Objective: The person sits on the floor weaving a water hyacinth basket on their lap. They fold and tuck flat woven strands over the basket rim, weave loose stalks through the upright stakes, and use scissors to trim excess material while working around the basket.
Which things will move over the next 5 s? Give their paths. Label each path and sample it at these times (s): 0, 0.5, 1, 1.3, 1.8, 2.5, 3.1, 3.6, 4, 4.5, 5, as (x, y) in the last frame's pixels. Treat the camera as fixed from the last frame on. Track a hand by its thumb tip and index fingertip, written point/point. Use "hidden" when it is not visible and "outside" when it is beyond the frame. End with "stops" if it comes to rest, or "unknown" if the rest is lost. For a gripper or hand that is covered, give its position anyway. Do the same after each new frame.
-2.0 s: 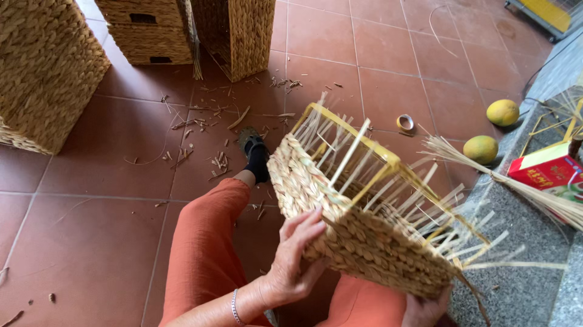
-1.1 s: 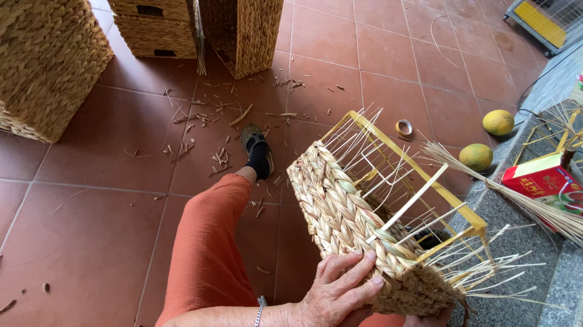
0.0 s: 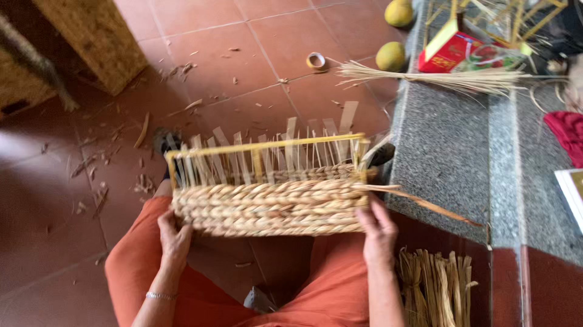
partly woven basket with yellow frame: (269, 191) (257, 197) (258, 194) (261, 200) stops
loose water hyacinth weaving strands: (424, 203) (424, 203) (376, 219) (371, 235) (290, 180) (284, 210) (348, 196) (263, 171) (267, 196) (270, 192) (283, 232)
left hand: (190, 221)/(176, 202) (210, 224)/(212, 207) (310, 179)/(318, 157) (303, 207)/(304, 181) (256, 200)/(256, 194) (258, 231)/(268, 237) (317, 194)/(311, 181) (277, 174)/(288, 178) (303, 220)/(298, 211) (275, 160)/(271, 156) (257, 259)/(257, 250)
right hand: (359, 212)/(363, 200) (333, 224)/(351, 207) (317, 218)/(336, 202) (323, 222)/(347, 195) (332, 215)/(348, 191) (336, 207)/(358, 181) (314, 180)/(314, 173) (335, 180)/(339, 175) (332, 188)/(321, 182) (320, 199)/(322, 193) (321, 187)/(330, 181)

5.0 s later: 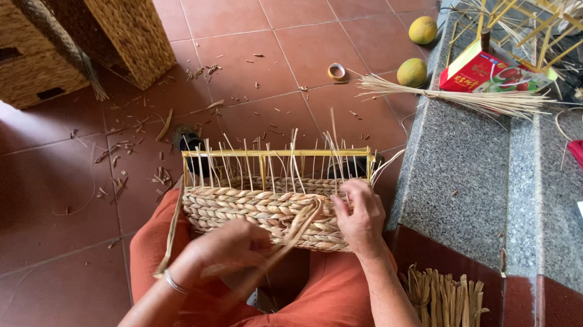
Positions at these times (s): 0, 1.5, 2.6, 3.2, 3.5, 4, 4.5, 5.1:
partly woven basket with yellow frame: (275, 200) (281, 199) (282, 198) (284, 199) stops
loose water hyacinth weaving strands: (291, 236) (286, 209) (304, 235) (304, 228) (282, 230) (294, 234) (304, 239) (310, 240)
left hand: (263, 261)/(264, 252) (297, 193)/(301, 192) (300, 197)/(298, 187) (280, 191)/(286, 190) (277, 191)/(280, 190) (297, 222)/(296, 214) (294, 202)/(298, 192) (276, 210)/(279, 185)
right hand: (333, 195)/(343, 190) (327, 199)/(325, 195) (313, 200)/(315, 192) (311, 202)/(316, 198) (318, 195)/(323, 197) (313, 190)/(314, 196) (309, 200)/(305, 196) (316, 192)/(315, 187)

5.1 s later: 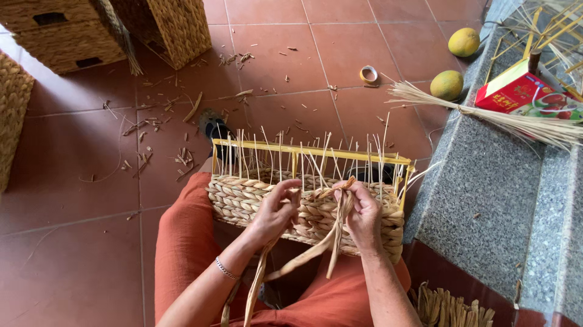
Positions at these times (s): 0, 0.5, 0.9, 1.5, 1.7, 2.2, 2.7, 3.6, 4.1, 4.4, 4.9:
loose water hyacinth weaving strands: (323, 241) (335, 237) (338, 242) (322, 204) (318, 202) (287, 274) (307, 243) (321, 233) (306, 227) (284, 237) (286, 221)
left hand: (293, 207)/(299, 182) (319, 186)/(318, 182) (323, 218)/(328, 212) (282, 182)/(292, 187) (265, 184)/(274, 185) (291, 243)/(302, 233) (313, 196)/(315, 181) (292, 226)/(303, 210) (299, 188)/(300, 176) (293, 190)/(292, 176) (281, 184)/(280, 165)
right hand: (337, 194)/(336, 189) (338, 204)/(339, 191) (336, 185)/(334, 176) (334, 210)/(327, 196) (324, 216)/(317, 201) (328, 195)/(328, 194) (319, 192)/(321, 186) (321, 178)/(321, 177) (308, 186)/(306, 175) (309, 208)/(305, 197) (306, 205)/(313, 179)

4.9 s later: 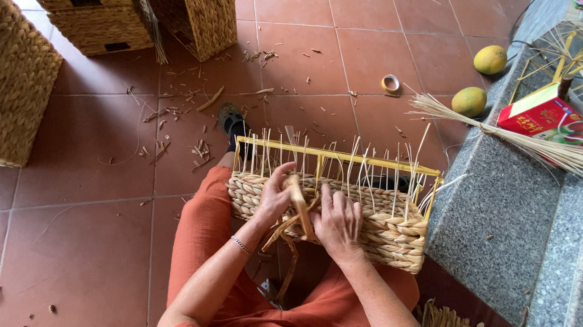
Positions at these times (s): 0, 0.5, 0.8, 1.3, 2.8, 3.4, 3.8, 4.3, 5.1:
partly woven basket with yellow frame: (330, 204) (331, 203) (332, 198) (331, 199) (328, 198) (323, 191) (318, 188) (300, 198) (310, 195)
loose water hyacinth weaving strands: (296, 223) (301, 236) (321, 225) (331, 225) (302, 204) (295, 191) (295, 197) (283, 204) (307, 245)
left hand: (294, 185)/(295, 166) (294, 211)/(302, 207) (313, 189)/(317, 170) (310, 183)/(314, 175) (267, 192)/(266, 183) (221, 173)/(220, 169) (203, 181)/(210, 189) (205, 194)/(204, 189) (289, 255)/(298, 247)
right hand: (318, 208)/(327, 183) (330, 189)/(327, 196) (328, 181)/(327, 181) (331, 178)/(332, 182) (418, 199)/(420, 195) (418, 186)/(410, 186) (417, 188)/(407, 189) (381, 204)/(374, 204) (333, 189)/(333, 191)

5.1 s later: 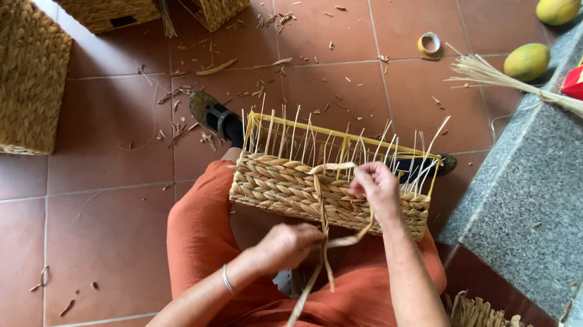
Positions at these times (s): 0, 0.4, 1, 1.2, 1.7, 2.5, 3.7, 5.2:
loose water hyacinth weaving strands: (330, 232) (332, 208) (326, 208) (318, 221) (315, 218) (326, 189) (325, 182) (309, 187)
left hand: (310, 242)/(319, 233) (312, 184)/(316, 168) (303, 176)/(304, 167) (313, 181)/(315, 161) (311, 181)/(306, 177) (320, 214)/(325, 204) (308, 164)/(311, 147) (293, 174)/(291, 161)
right hand: (358, 173)/(358, 174) (346, 126)/(344, 116) (339, 219)/(333, 209) (327, 237)/(325, 236) (323, 199)/(328, 198) (338, 175)/(336, 171) (336, 160)/(337, 156) (333, 166)/(329, 162)

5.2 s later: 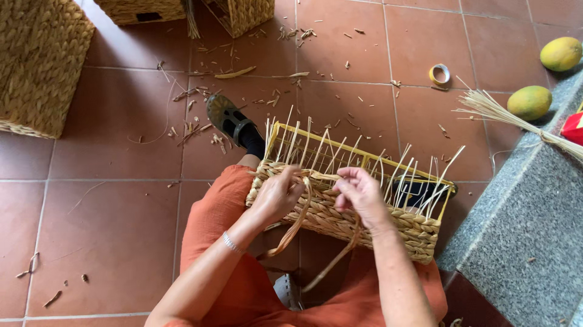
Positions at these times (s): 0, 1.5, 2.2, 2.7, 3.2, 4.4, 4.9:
loose water hyacinth weaving strands: (314, 200) (310, 206) (320, 174) (289, 187) (289, 200) (312, 184) (272, 188)
left hand: (301, 185)/(299, 172) (292, 216)/(287, 209) (310, 196)/(318, 188) (295, 201)/(298, 209) (278, 212)/(276, 203) (294, 186)/(306, 175) (269, 168)/(273, 163)
right hand: (341, 182)/(337, 177) (322, 185)/(321, 187) (335, 158)/(334, 154) (296, 249)/(292, 228) (298, 196)/(304, 200) (319, 145)/(319, 143) (297, 212)/(290, 200)

